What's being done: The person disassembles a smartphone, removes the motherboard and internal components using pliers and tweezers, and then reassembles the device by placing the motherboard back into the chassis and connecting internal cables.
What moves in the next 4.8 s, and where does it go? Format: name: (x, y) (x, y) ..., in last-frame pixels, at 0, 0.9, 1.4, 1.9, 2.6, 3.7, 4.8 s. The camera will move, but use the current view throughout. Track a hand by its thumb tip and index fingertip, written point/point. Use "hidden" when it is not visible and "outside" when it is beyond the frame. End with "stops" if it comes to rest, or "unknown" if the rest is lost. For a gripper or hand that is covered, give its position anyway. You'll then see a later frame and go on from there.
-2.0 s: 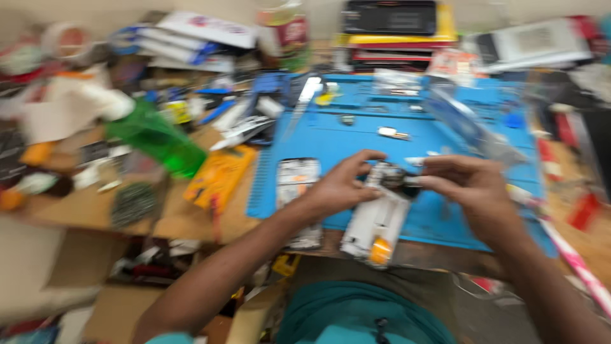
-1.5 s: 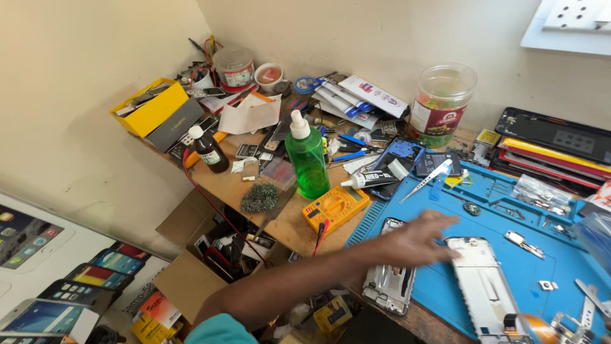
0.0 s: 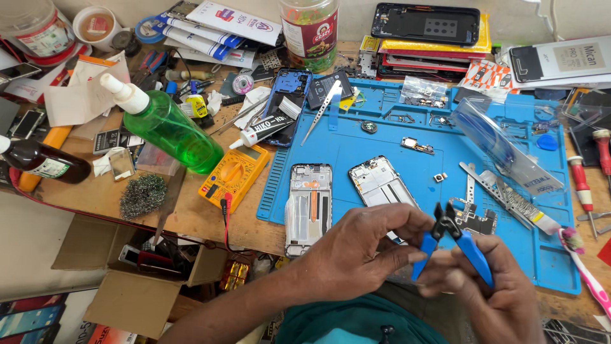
phone chassis with orange flex cable: (382, 191) (382, 191) (382, 191) (382, 191) (359, 206) (312, 182) (309, 184)
blue-handled cutting pliers: (450, 244) (508, 291) (515, 300) (512, 300) (433, 273) (334, 200) (338, 196)
left hand: (411, 255)/(425, 229) (351, 173)/(381, 132) (315, 271)/(330, 245) (340, 205)/(370, 156) (335, 224)/(351, 165) (336, 218)/(337, 171) (335, 223)/(334, 168)
right hand: (453, 269)/(453, 257) (480, 292)/(466, 280) (486, 288)/(477, 284) (502, 313)/(491, 298) (448, 299)/(468, 256) (382, 233)/(377, 199) (383, 238)/(377, 182)

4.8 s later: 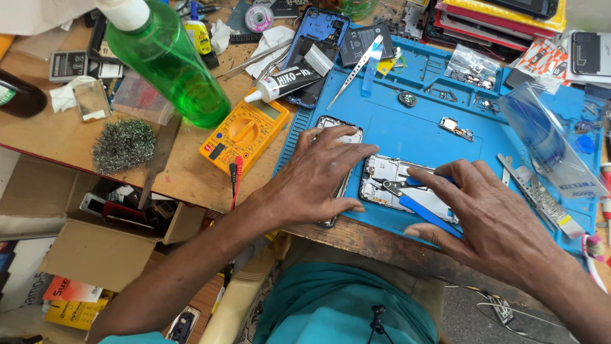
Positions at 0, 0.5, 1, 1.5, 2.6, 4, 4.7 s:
blue-handled cutting pliers: (416, 198) (408, 198) (409, 198) (409, 199) (407, 207) (409, 198) (407, 195)
right hand: (413, 230)/(414, 166) (407, 219)/(405, 174) (410, 220)/(410, 181) (408, 218)/(410, 183) (408, 227)/(409, 187) (411, 219)/(401, 177) (407, 213)/(401, 178)

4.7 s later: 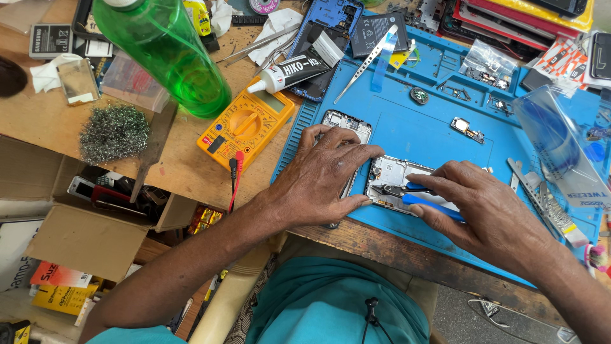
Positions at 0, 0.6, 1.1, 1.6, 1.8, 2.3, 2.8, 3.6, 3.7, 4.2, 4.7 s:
phone chassis with orange flex cable: (416, 187) (416, 187) (413, 188) (415, 188) (414, 188) (415, 190) (414, 190) (429, 186) (436, 191) (387, 173) (405, 205)
blue-handled cutting pliers: (414, 196) (414, 196) (414, 200) (411, 207) (410, 203) (413, 203) (422, 201) (569, 282) (581, 292) (537, 267) (544, 262)
left hand: (365, 206)/(379, 149) (365, 205)/(380, 152) (365, 206)/(379, 152) (365, 207)/(379, 152) (365, 206)/(378, 152) (364, 207)/(378, 152) (362, 207)/(377, 152) (361, 209)/(395, 162) (374, 204)/(394, 171) (414, 229)/(409, 204) (427, 243)/(413, 215)
right hand: (413, 215)/(408, 177) (408, 210)/(405, 181) (411, 218)/(410, 180) (413, 225)/(408, 186) (415, 224)/(411, 183) (414, 224)/(414, 183) (417, 222)/(418, 183) (573, 304)/(559, 250) (583, 315)/(565, 262) (549, 293)/(540, 238) (553, 302)/(550, 231)

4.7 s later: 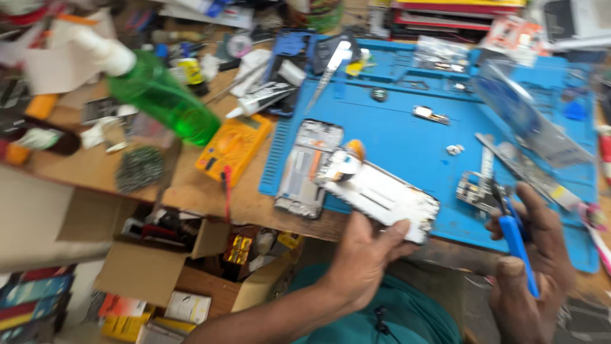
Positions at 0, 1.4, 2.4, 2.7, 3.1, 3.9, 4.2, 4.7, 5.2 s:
phone chassis with orange flex cable: (377, 194) (393, 198) (377, 185) (377, 185) (379, 189) stops
blue-handled cutting pliers: (513, 229) (478, 226) (446, 280) (487, 235) (465, 203) (462, 196) (454, 189) (452, 184) (455, 182)
left hand: (402, 226)/(394, 204) (390, 228)/(409, 176) (414, 267)/(423, 248) (405, 234)/(410, 180) (392, 217)/(398, 167) stops
right hand: (512, 263)/(525, 200) (470, 249)/(486, 202) (444, 314)/(443, 254) (481, 261)/(484, 206) (458, 217)/(460, 184) (453, 208)/(451, 178) (451, 206)/(443, 171) (446, 202)/(440, 172) (448, 199)/(444, 171)

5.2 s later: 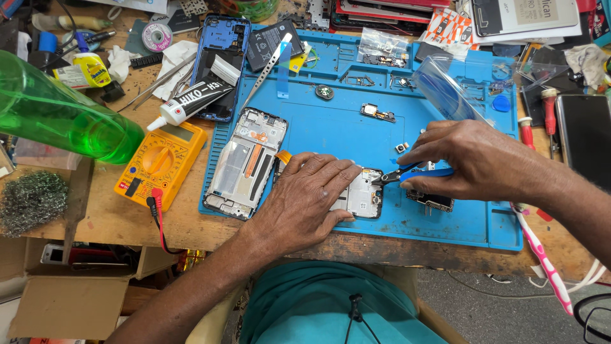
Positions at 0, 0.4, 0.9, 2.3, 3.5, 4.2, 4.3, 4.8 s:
blue-handled cutting pliers: (412, 174) (412, 180) (412, 181) (443, 265) (412, 191) (413, 190) (412, 190) (407, 189)
left hand: (351, 219)/(357, 169) (350, 218)/(357, 168) (349, 219)/(356, 168) (367, 254)/(356, 248) (353, 222)/(353, 171) stops
right hand: (407, 193)/(401, 162) (408, 195)/(403, 167) (408, 199)/(402, 165) (443, 272)/(439, 227) (409, 206)/(404, 173) (410, 204)/(403, 172) (410, 204)/(402, 174) (404, 205)/(400, 175)

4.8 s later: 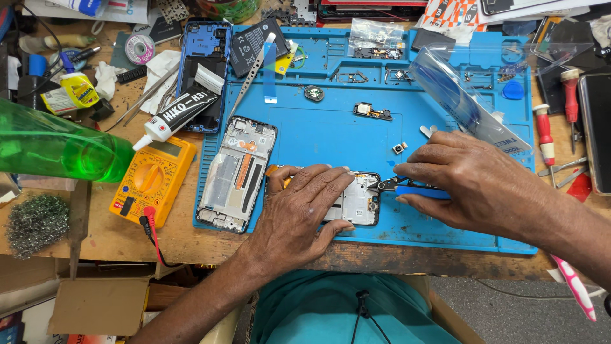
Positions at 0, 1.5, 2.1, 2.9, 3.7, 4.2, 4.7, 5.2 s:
blue-handled cutting pliers: (409, 188) (411, 193) (411, 193) (412, 193) (412, 189) (410, 187) (436, 177) (519, 218)
left hand: (349, 228)/(348, 174) (348, 227)/(347, 175) (347, 227)/(346, 175) (349, 228)/(346, 174) (350, 229)/(347, 174) (350, 229)/(348, 175) (348, 229)/(348, 176) (347, 229)/(361, 171)
right hand: (404, 206)/(401, 173) (407, 209)/(405, 173) (406, 209)/(402, 172) (411, 210)/(406, 175) (414, 206)/(404, 176) (412, 204)/(403, 178) (435, 196)/(437, 163) (509, 234)/(524, 195)

